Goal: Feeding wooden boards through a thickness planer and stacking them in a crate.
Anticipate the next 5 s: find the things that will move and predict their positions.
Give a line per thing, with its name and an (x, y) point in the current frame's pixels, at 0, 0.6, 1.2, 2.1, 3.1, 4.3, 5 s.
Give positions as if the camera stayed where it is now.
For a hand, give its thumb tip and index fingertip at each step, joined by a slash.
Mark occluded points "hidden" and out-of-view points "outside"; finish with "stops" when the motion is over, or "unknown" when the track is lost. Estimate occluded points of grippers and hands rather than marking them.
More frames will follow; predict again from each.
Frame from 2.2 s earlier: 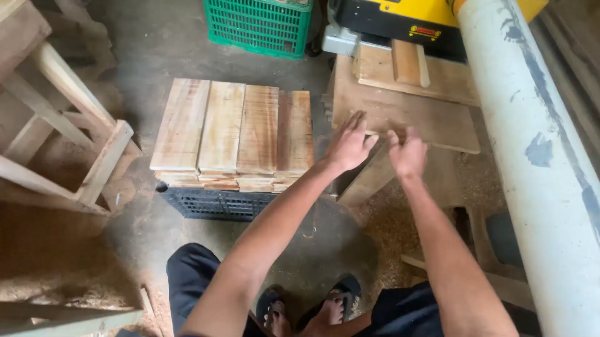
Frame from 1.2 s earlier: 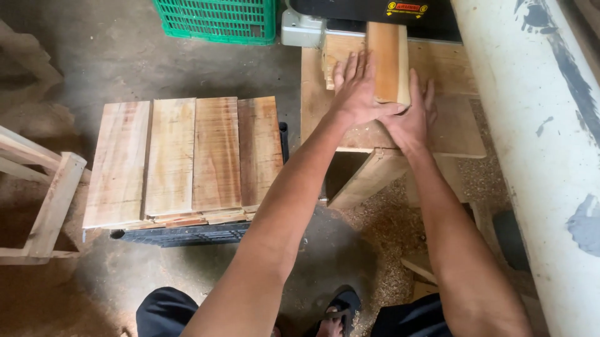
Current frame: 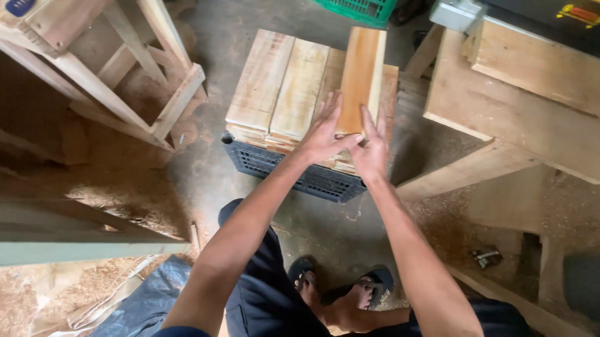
orange board with pale edge: (362, 80) (303, 82) (300, 85) (294, 88) stops
yellow board with dark streak: hidden hidden hidden hidden (562, 36) (558, 53) (540, 75)
left hand: (359, 141)/(341, 96) (302, 134)/(284, 96) (310, 139)/(291, 111) (478, 138)/(486, 116) (485, 133)/(480, 116) (569, 90)/(540, 34) (526, 128)/(510, 65)
right hand: (344, 136)/(363, 108) (296, 133)/(299, 105) (340, 136)/(350, 119) (477, 136)/(501, 123) (492, 127)/(511, 118) (526, 80)/(597, 56) (543, 101)/(542, 94)

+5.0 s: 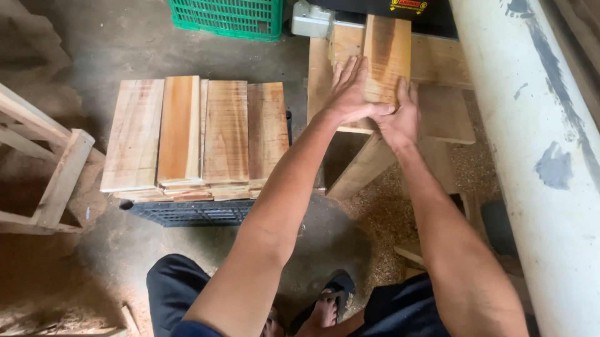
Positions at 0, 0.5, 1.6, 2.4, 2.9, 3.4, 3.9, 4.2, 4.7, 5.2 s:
yellow board with dark streak: (387, 62) (314, 92) (221, 128) stops
plain light brown board: hidden hidden hidden hidden hidden (391, 26) (391, 26) (391, 26) (382, 30) (378, 44)
left hand: (394, 111)/(364, 57) (323, 162)/(290, 106) (242, 183)/(216, 153) (246, 177)/(219, 149) (245, 178)/(218, 150) (315, 150)/(303, 121) (380, 75)/(356, 44) (379, 76)/(355, 33) (379, 80)/(366, 20) (375, 101)/(361, 43)
right hand: (394, 85)/(395, 77) (306, 153)/(332, 115) (242, 180)/(231, 151) (234, 188)/(247, 154) (265, 174)/(276, 154) (362, 114)/(371, 104) (381, 66)/(412, 56) (365, 60)/(424, 34) (362, 64)/(414, 29) (352, 82)/(391, 44)

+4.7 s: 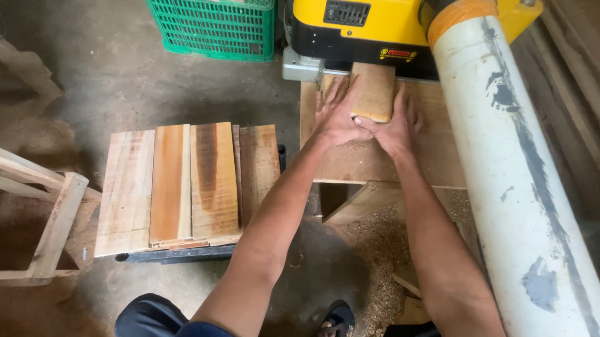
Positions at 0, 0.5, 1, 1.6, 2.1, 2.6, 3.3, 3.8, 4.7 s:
plain light brown board: (373, 92) (370, 106) (369, 118) (355, 143) (283, 174) (257, 191) (258, 185) (257, 182) (259, 187)
golden brown board: hidden hidden hidden (369, 136) (369, 136) (369, 136) (369, 136) (369, 136) (391, 111)
left hand: (372, 135)/(357, 76) (368, 157)/(353, 98) (359, 166)/(351, 119) (346, 196)/(336, 151) (288, 225)/(269, 188) (270, 234)/(250, 200) (271, 235)/(256, 201) (278, 241)/(269, 201) (381, 151)/(367, 92)
right hand: (354, 122)/(405, 86) (345, 140)/(383, 100) (344, 165)/(382, 121) (325, 204)/(368, 154) (268, 242)/(297, 185) (249, 251)/(265, 200) (256, 243)/(269, 196) (266, 236)/(276, 188) (373, 134)/(413, 102)

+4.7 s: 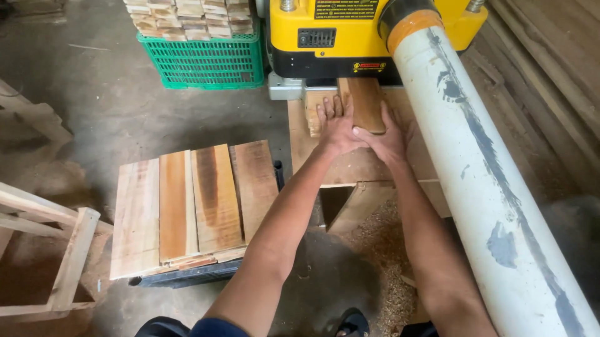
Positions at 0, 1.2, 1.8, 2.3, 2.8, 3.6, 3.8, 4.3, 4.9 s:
golden brown board: (363, 104) (340, 141) (259, 183) (254, 193) (257, 188) stops
left hand: (367, 145)/(347, 94) (341, 179)/(328, 140) (280, 217)/(256, 185) (273, 234)/(252, 200) (272, 232)/(250, 198) (284, 237)/(254, 199) (283, 238)/(255, 200) (282, 237)/(254, 200) (278, 237)/(254, 199)
right hand: (354, 129)/(386, 97) (327, 185)/(361, 150) (261, 224)/(284, 183) (256, 243)/(276, 203) (257, 241)/(276, 201) (303, 213)/(306, 200) (331, 192)/(343, 177) (331, 215)/(351, 176) (331, 216)/(351, 176)

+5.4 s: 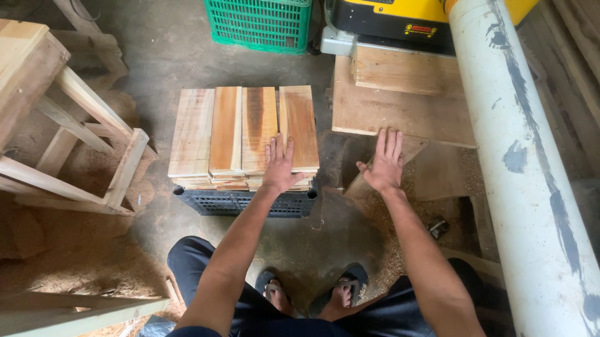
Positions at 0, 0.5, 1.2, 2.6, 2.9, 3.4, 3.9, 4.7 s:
dark board with tan edge: hidden (397, 43) (397, 43) (396, 63) (395, 66) (387, 75) (310, 100) (254, 128)
left hand: (305, 177)/(291, 139) (315, 175)/(292, 140) (397, 85)/(377, 59) (410, 96)/(379, 54) (400, 106)/(377, 62) (388, 123)/(364, 77) (326, 149)/(298, 107) (272, 172)/(247, 136)
right hand: (357, 164)/(383, 131) (358, 156)/(382, 129) (395, 92)/(417, 83) (375, 92)/(413, 68) (370, 101)/(412, 74) (363, 118)/(397, 92) (301, 145)/(325, 113) (265, 173)/(267, 142)

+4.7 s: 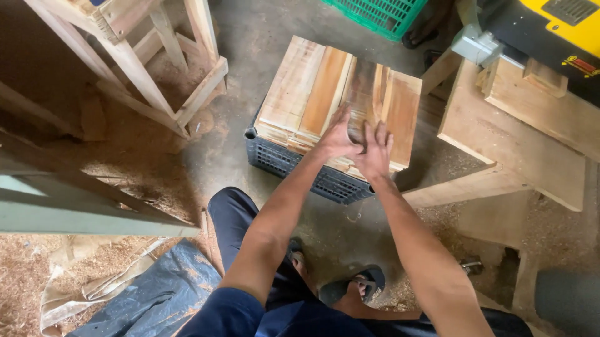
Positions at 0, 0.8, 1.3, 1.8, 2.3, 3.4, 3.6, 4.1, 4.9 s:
dark board with orange streak: (546, 78) (546, 78) (546, 78) (546, 78) (552, 95) (539, 101) (529, 103) (422, 101) (329, 92)
left hand: (363, 152)/(349, 106) (354, 127)/(349, 100) (448, 139)/(441, 111) (556, 139)/(525, 83) (541, 137)/(529, 79) (516, 153)/(513, 95) (499, 162)/(497, 102) (414, 160)/(403, 109) (327, 143)/(314, 94)
right hand: (350, 150)/(366, 120) (341, 149)/(356, 121) (466, 130)/(491, 122) (534, 119)/(576, 130) (521, 120)/(565, 100) (496, 135)/(534, 117) (480, 149)/(519, 129) (394, 147)/(413, 125) (314, 142)/(322, 115)

